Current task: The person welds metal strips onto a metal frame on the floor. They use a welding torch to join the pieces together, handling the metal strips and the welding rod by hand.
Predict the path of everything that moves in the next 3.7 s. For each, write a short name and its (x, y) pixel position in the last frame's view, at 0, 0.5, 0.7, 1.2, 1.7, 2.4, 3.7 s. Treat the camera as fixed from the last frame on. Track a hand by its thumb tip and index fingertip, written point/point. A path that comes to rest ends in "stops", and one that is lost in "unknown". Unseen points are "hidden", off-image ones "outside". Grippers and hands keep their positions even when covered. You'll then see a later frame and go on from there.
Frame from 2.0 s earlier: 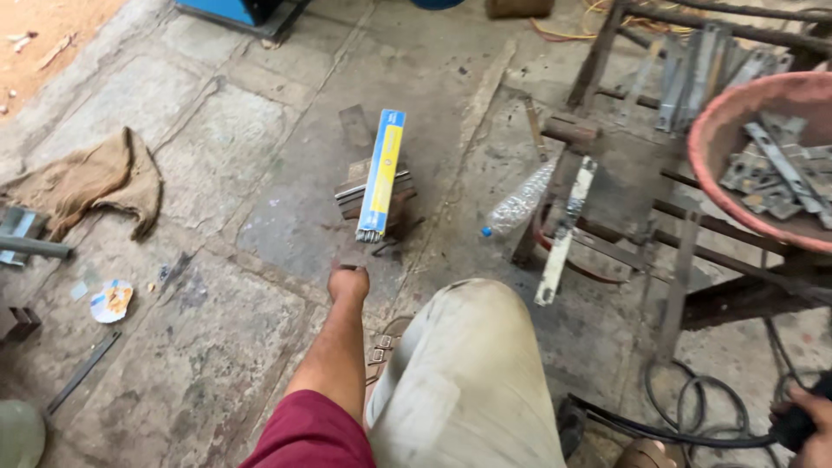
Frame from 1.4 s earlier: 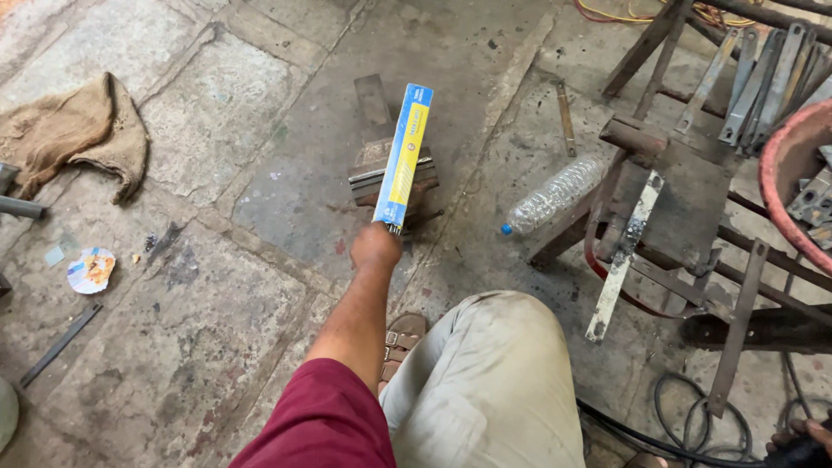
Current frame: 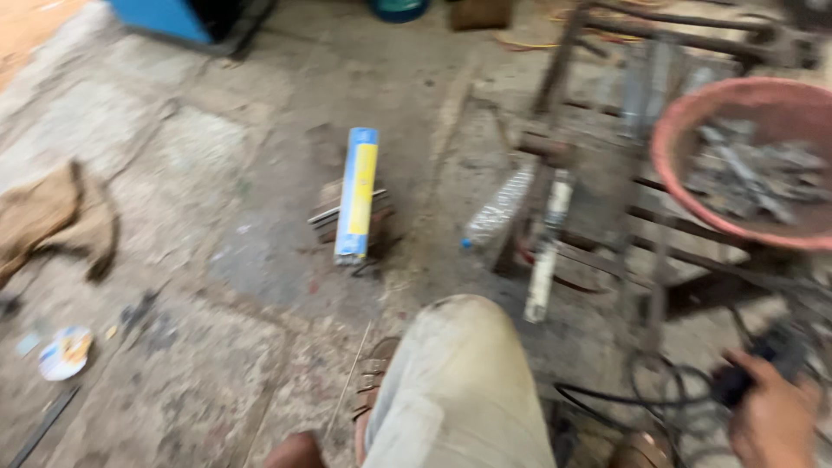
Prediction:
welding rod: (347, 386) (428, 401) (558, 425) (673, 406) (702, 437) (659, 432) (643, 374)
black welding electrode holder with cable: (754, 365) (825, 403) (831, 420) outside outside outside outside
left hand: (316, 452)/(308, 446) (413, 272)/(413, 272) (528, 329)/(530, 333) (649, 415)/(645, 401) (682, 443)/(684, 430) (674, 441)/(695, 429) (615, 378)/(617, 364)
right hand: (743, 350)/(746, 348) (810, 390)/(810, 387) (827, 413)/(814, 402) outside outside outside/(814, 463) outside

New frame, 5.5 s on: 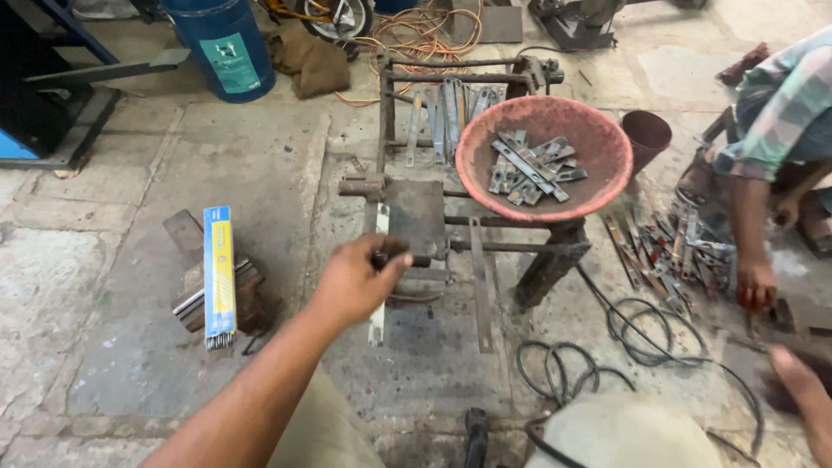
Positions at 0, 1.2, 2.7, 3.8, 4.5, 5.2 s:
grey slotted metal strip: hidden hidden (471, 277) (483, 261) (485, 262) (498, 259)
left hand: (408, 258)/(401, 246) (445, 137)/(423, 142) (396, 307)/(377, 292) (386, 298)/(370, 272) (387, 298)/(368, 273) (391, 293)/(368, 269)
right hand: (756, 328)/(747, 311) (537, 314)/(535, 309) (465, 295)/(484, 262) (472, 272)/(478, 253) (476, 272)/(482, 253) (490, 267)/(492, 251)

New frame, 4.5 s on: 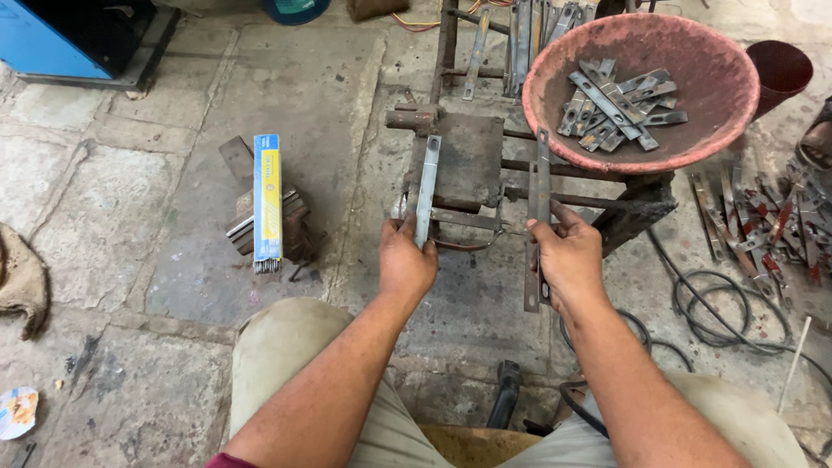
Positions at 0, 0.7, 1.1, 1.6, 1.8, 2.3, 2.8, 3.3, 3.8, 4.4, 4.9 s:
light grey slotted metal strip: (426, 194) (429, 192) (429, 193) (430, 193) (430, 194) (431, 198) (430, 211) (427, 211) (430, 201) stops
grey slotted metal strip: (543, 212) (558, 210) (560, 210) (560, 208) (560, 209) (564, 211) (571, 210) (571, 217) (552, 231) (543, 229) (542, 230)
left hand: (430, 241)/(412, 213) (434, 235)/(412, 209) (433, 241)/(418, 214) (434, 241)/(419, 213) (434, 241)/(420, 213) (444, 257)/(413, 223) (432, 293)/(403, 289) (426, 293)/(403, 288) (439, 287)/(395, 287) (495, 325)/(471, 317) (494, 328)/(473, 319)
right hand: (532, 222)/(540, 202) (548, 217)/(553, 200) (548, 218)/(553, 201) (546, 217)/(552, 200) (547, 218)/(553, 200) (552, 218)/(557, 202) (558, 213)/(560, 197) (558, 219)/(563, 210) (538, 238)/(549, 233) (530, 240)/(547, 227) (530, 240)/(545, 227)

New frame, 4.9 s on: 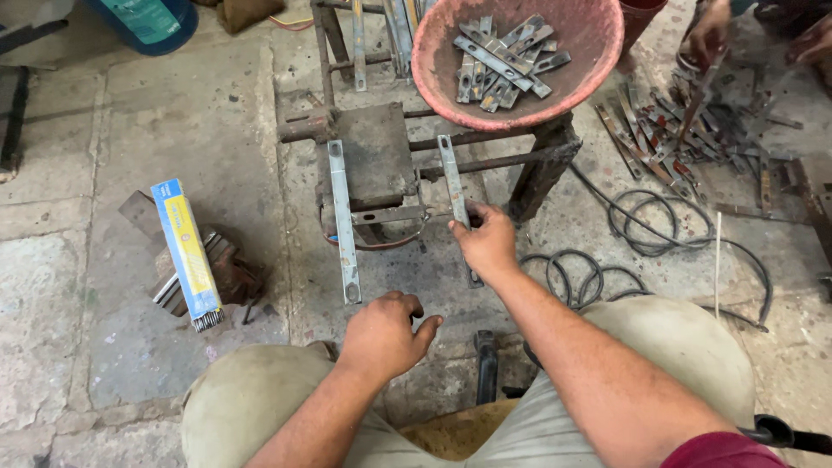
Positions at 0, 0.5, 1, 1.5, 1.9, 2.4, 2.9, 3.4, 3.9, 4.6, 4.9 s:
slotted metal strip with chalk marks: (493, 62) (493, 62) (493, 62) (493, 62) (494, 69) (498, 48) (426, 166) (418, 186) (431, 199) (406, 218) (405, 218)
left hand: (437, 321)/(416, 318) (437, 323)/(417, 319) (456, 320)/(437, 312) (532, 125)/(517, 122) (545, 77)/(547, 80) (536, 40)/(531, 32) (354, 111)/(354, 114) (388, 227)/(372, 182) (444, 219)/(444, 189) (410, 226)/(415, 209) (409, 227)/(413, 211)
right hand: (452, 221)/(463, 204) (452, 223)/(460, 206) (517, 130)/(567, 78) (764, 90)/(758, 76) (804, 105)/(798, 94) (786, 97)/(777, 88) (527, 166)/(518, 162) (494, 168)/(474, 155) (492, 175)/(474, 161) (526, 141)/(527, 128) (523, 142)/(523, 131)

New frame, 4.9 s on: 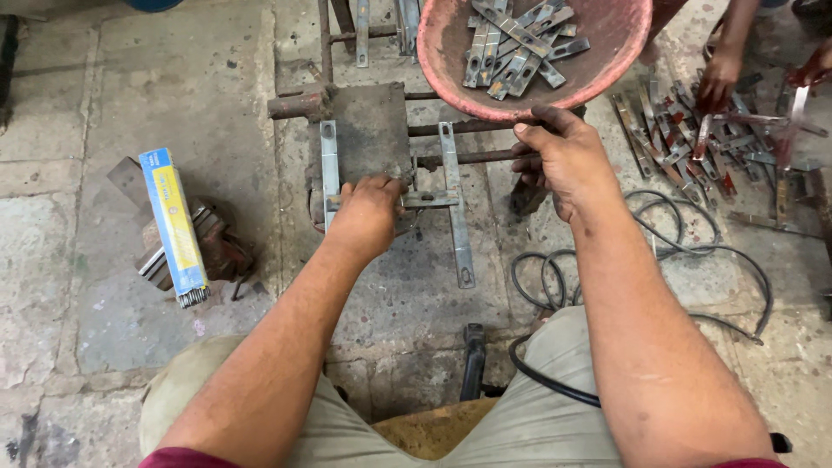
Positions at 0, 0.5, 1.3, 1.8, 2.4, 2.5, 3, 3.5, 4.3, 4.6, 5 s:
welding rod: (645, 274) (645, 274) (645, 274) (645, 274) (645, 274) (645, 274) (645, 274) (645, 274) (657, 236) (662, 221) (554, 255)
black welding electrode holder with cable: hidden hidden hidden hidden hidden hidden hidden hidden outside (753, 349) (632, 374)
slotted metal strip with chalk marks: (395, 200) (395, 202) (399, 201) (399, 202) (401, 204) (401, 204) (401, 200) (399, 190) (384, 179) stops
left hand: (395, 210)/(401, 194) (397, 210)/(402, 195) (350, 217)/(353, 145) (349, 210)/(372, 154) (358, 222)/(373, 159) (382, 235)/(385, 176) (400, 238)/(403, 213) (397, 225)/(400, 213) (386, 232)/(388, 197) stops
right hand: (520, 128)/(522, 115) (518, 133)/(524, 117) (453, 198)/(445, 133) (449, 216)/(424, 162) (449, 215)/(424, 161) (448, 216)/(430, 153) (477, 144)/(496, 89) (765, 308)/(811, 295) outside (735, 352)/(760, 324) (570, 401)/(655, 335)

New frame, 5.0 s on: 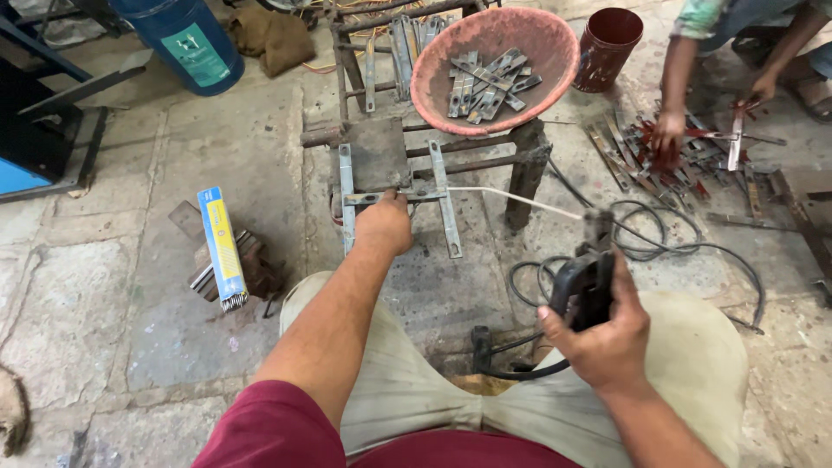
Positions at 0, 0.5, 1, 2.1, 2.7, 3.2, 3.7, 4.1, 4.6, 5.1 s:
welding rod: (517, 198) (482, 213) (528, 207) (527, 202) (534, 204) (516, 206) (470, 200) (424, 193) (288, 235) (277, 244)
black welding electrode holder with cable: (586, 279) (544, 295) (583, 276) (590, 277) (592, 276) (575, 281) (585, 282) (479, 286) (319, 315) (304, 310)
left hand: (400, 226)/(399, 201) (400, 221)/(400, 205) (401, 226)/(403, 209) (404, 228)/(402, 208) (405, 229)/(402, 207) (406, 231)/(401, 207) (410, 233)/(402, 207) (409, 225)/(400, 203) (420, 238)/(413, 202) (423, 240)/(414, 200)
right hand: (545, 308)/(598, 249) (512, 326)/(562, 251) (543, 306)/(589, 249) (548, 297)/(581, 261) (551, 298)/(587, 256) (536, 309)/(577, 258) (535, 305)/(576, 260) (454, 333)/(513, 237) (333, 365)/(309, 286) (323, 354)/(299, 281)

